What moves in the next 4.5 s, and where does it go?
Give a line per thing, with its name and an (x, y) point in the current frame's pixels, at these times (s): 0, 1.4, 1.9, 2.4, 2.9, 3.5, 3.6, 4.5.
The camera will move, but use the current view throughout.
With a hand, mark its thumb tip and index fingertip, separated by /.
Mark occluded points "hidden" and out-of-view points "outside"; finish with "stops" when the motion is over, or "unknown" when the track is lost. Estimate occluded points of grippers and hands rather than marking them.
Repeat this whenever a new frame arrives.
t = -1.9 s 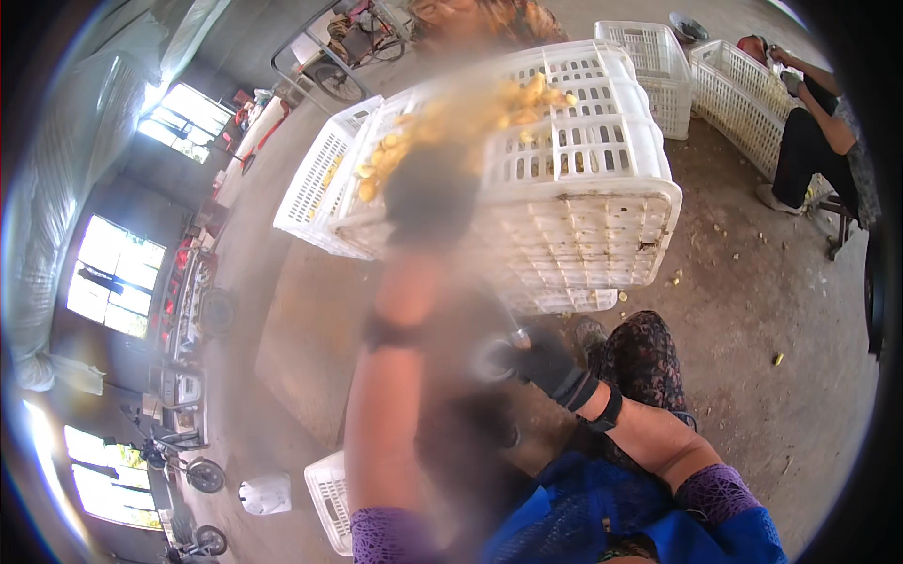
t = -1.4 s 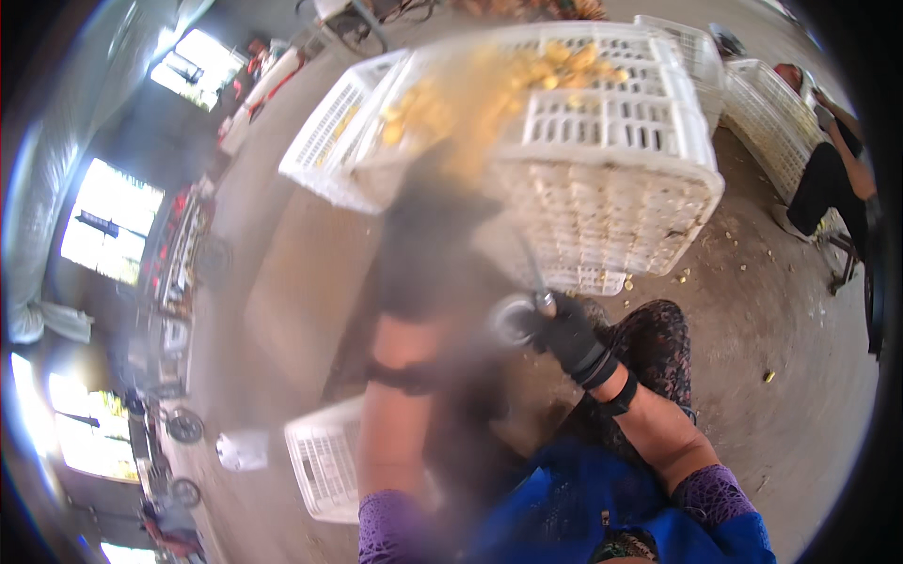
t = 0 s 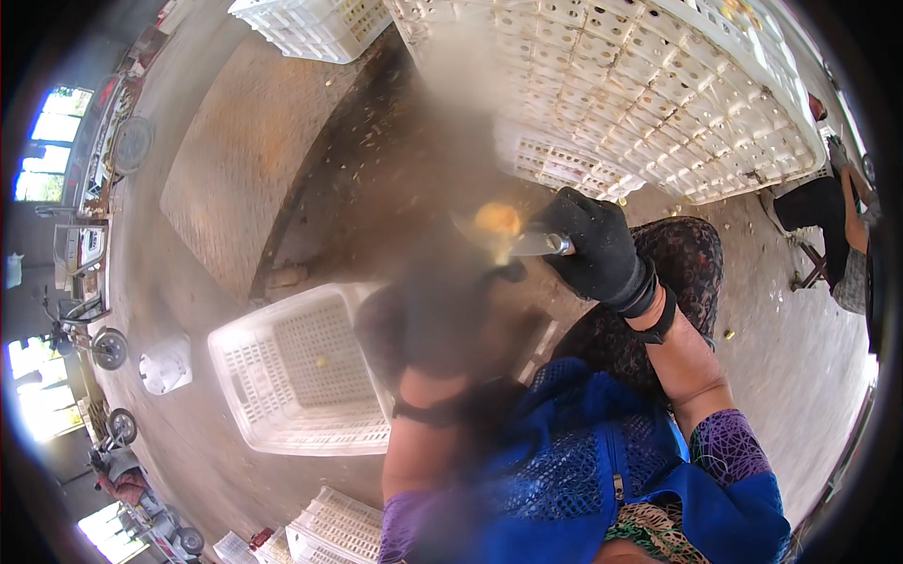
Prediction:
curved metal knife with ring-shaped scraper: (539, 244) (557, 246) (561, 232) (571, 228) (572, 239) (610, 215) (609, 219) (631, 207)
yellow piece of ginger: (497, 221) (511, 217) (521, 238) (520, 210) (538, 211) (572, 199) (584, 196) (598, 197)
left hand: (487, 274)/(492, 240) (504, 235)/(491, 201) (503, 248)/(497, 209) (536, 247)/(533, 187) (531, 228)/(525, 198) (568, 215)/(579, 186) (577, 215)/(587, 181) (595, 222)/(603, 185)
right hand: (540, 242)/(536, 223) (560, 241)/(554, 223) (560, 232)/(561, 214) (563, 230)/(565, 214) (570, 247)/(573, 222) (596, 222)/(596, 211) (596, 225)/(599, 210) (617, 217)/(619, 204)

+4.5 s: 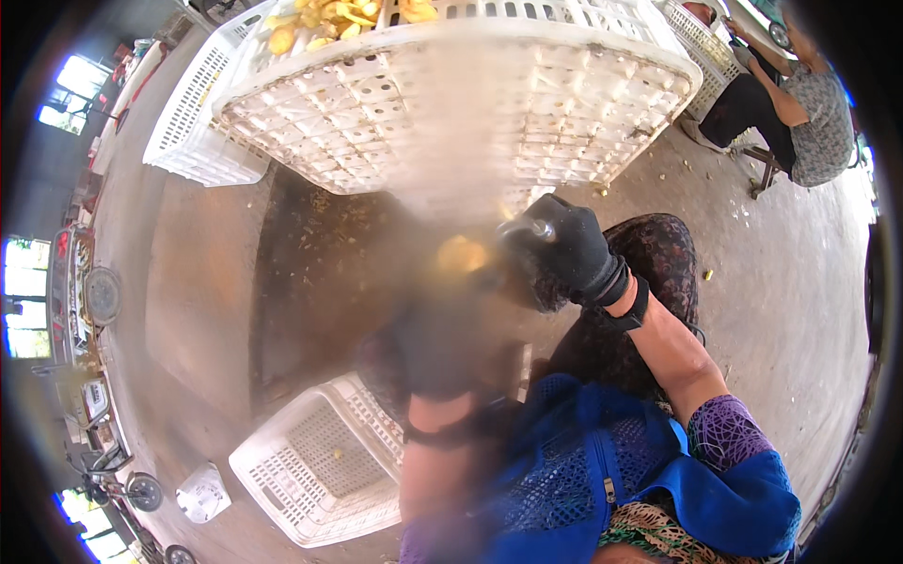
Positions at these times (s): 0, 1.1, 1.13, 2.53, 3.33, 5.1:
curved metal knife with ring-shaped scraper: (528, 228) (513, 264) (514, 265) (516, 239) (505, 274) (509, 260)
yellow piece of ginger: (461, 255) (466, 260) (467, 260) (433, 270) (459, 271) (441, 266)
left hand: (466, 278)/(463, 241) (450, 285)/(445, 261) (452, 287)/(447, 263) (413, 293)/(417, 271) (435, 294)/(430, 269) (440, 298)/(416, 270)
right hand: (518, 244)/(515, 231) (521, 274)/(504, 246) (521, 275)/(505, 246) (505, 258)/(507, 240) (511, 273)/(500, 252) (500, 271)/(501, 248)

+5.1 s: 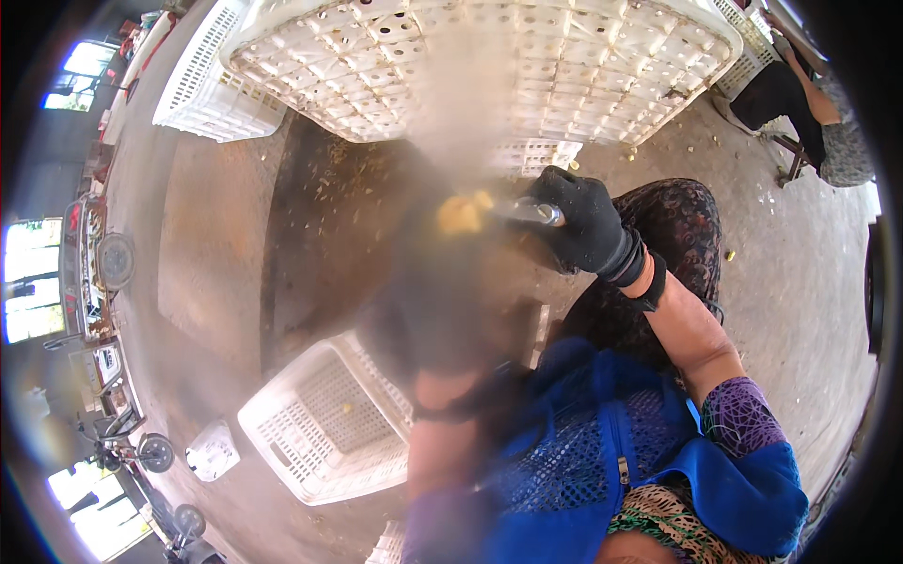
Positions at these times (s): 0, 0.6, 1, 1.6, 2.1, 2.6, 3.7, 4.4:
curved metal knife with ring-shaped scraper: (533, 213) (523, 230) (539, 172) (536, 225) (532, 225) (534, 232) (532, 209) (518, 231)
yellow piece of ginger: (461, 214) (473, 216) (456, 241) (468, 217) (477, 226) (470, 219) (453, 218) (465, 214)
left hand: (459, 247)/(434, 217) (481, 242)/(472, 217) (457, 244)/(446, 225) (455, 240)/(447, 211) (462, 247)/(461, 224) (438, 245)/(438, 217) (428, 255)/(433, 220) (465, 240)/(463, 214)
right hand: (523, 224)/(526, 199) (515, 238)/(507, 214) (533, 197)/(536, 182) (520, 238)/(521, 212) (521, 228)/(518, 203) (520, 247)/(522, 220) (522, 219)/(528, 197) (517, 239)/(510, 213)

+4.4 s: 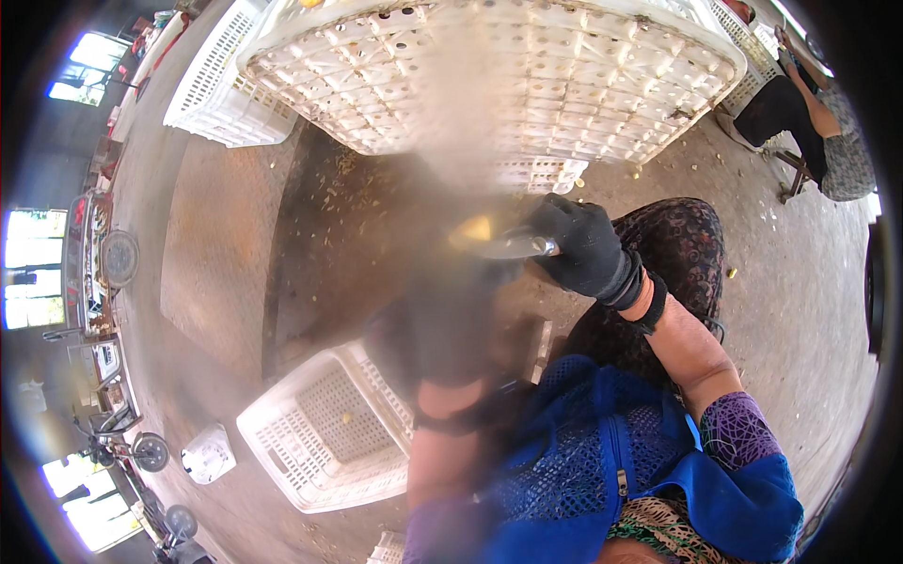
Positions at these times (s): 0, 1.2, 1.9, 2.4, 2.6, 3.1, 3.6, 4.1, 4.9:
curved metal knife with ring-shaped scraper: (525, 248) (558, 204) (512, 217) (496, 225) (494, 224) (494, 228) (494, 226) (495, 223) (493, 219)
yellow piece of ginger: (474, 230) (467, 236) (442, 248) (423, 258) (416, 263) (427, 259) (429, 258) (437, 261) (441, 255)
left hand: (474, 255)/(472, 230) (475, 264)/(469, 247) (473, 275)/(468, 250) (455, 278)/(450, 254) (454, 275)/(450, 251) (453, 278)/(453, 260) (460, 279)/(458, 285) (459, 282)/(465, 284) (449, 275)/(448, 258)
right hand: (524, 256)/(518, 230) (528, 225)/(528, 214) (488, 241)/(493, 215) (484, 250)/(484, 227) (486, 254)/(482, 228) (485, 252)/(479, 223) (486, 242)/(481, 218) (489, 238)/(496, 228) (493, 235)/(484, 215)

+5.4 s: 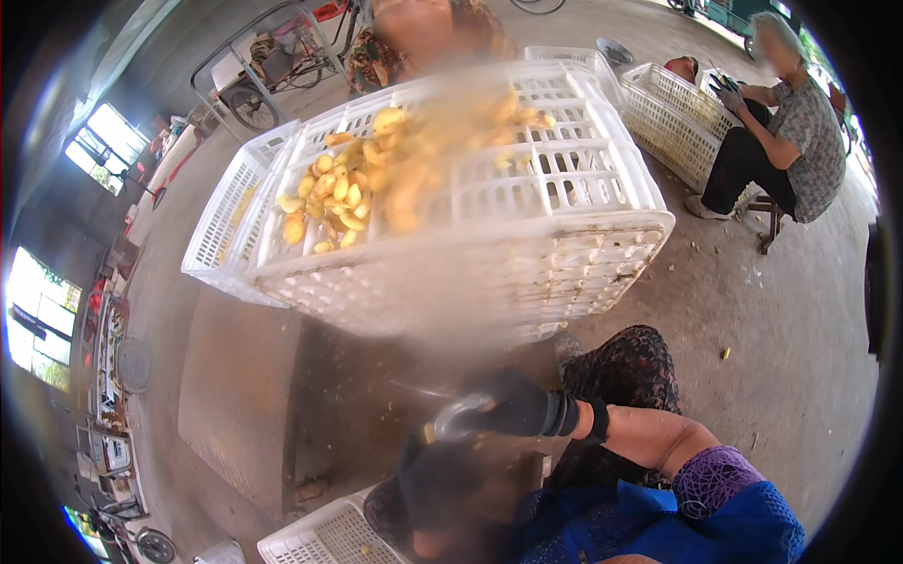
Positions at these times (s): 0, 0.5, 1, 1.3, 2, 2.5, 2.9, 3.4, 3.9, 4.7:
curved metal knife with ring-shaped scraper: (467, 405) (468, 417) (477, 417) (477, 417) (480, 417) (476, 417) (488, 377) (472, 401) stops
left hand: (442, 446)/(446, 432) (464, 442)/(466, 428) (476, 419)/(479, 408) (473, 416)/(475, 407) (474, 405)/(476, 398) (476, 414)/(478, 406) (441, 420)/(442, 411) (458, 417)/(460, 410) (469, 418)/(471, 412) (477, 423)/(479, 419)
right hand: (465, 423)/(466, 407) (479, 421)/(469, 405) (482, 425)/(473, 411) (487, 430)/(477, 408) (495, 437)/(473, 395) (490, 427)/(481, 411) (486, 409)/(470, 398) (468, 426)/(468, 427) stops

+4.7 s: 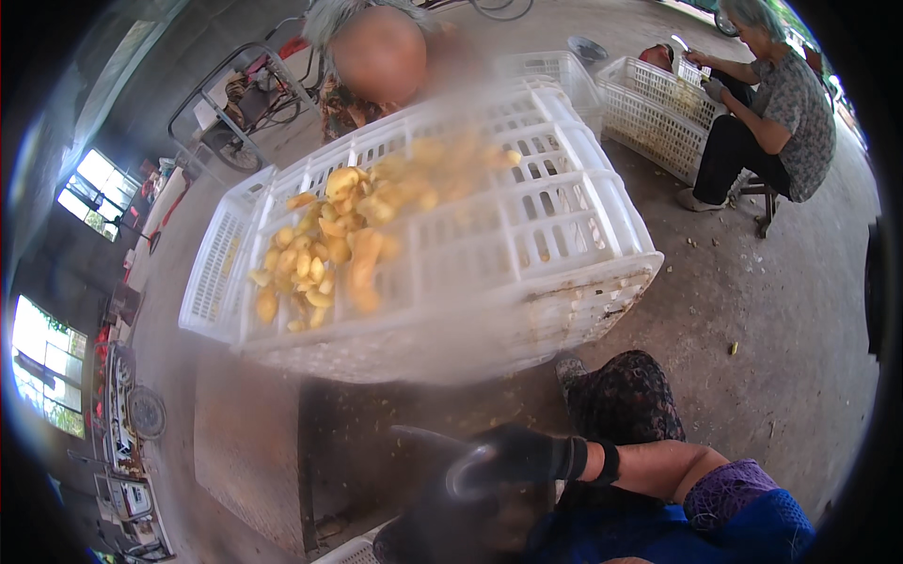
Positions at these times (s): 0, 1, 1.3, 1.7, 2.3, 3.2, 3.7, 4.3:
curved metal knife with ring-shaped scraper: (468, 451) (468, 452) (470, 441) (476, 433) (481, 421) (503, 381) (474, 422) (502, 395)
yellow piece of ginger: hidden hidden hidden (436, 474) (450, 474) (459, 498) (462, 491) (465, 482)
left hand: (478, 464)/(480, 460) (454, 491)/(454, 482) (447, 484)/(451, 471) (426, 482)/(446, 481) (435, 496)/(442, 483) (460, 504)/(453, 489) (480, 495)/(477, 490) (475, 497)/(469, 489)
right hand: (473, 470)/(467, 466) (467, 474)/(464, 471) (465, 460)/(466, 460) (468, 460)/(459, 452) (480, 442)/(471, 435) (473, 435)/(468, 428) (474, 466)/(467, 447) (478, 443)/(473, 429)

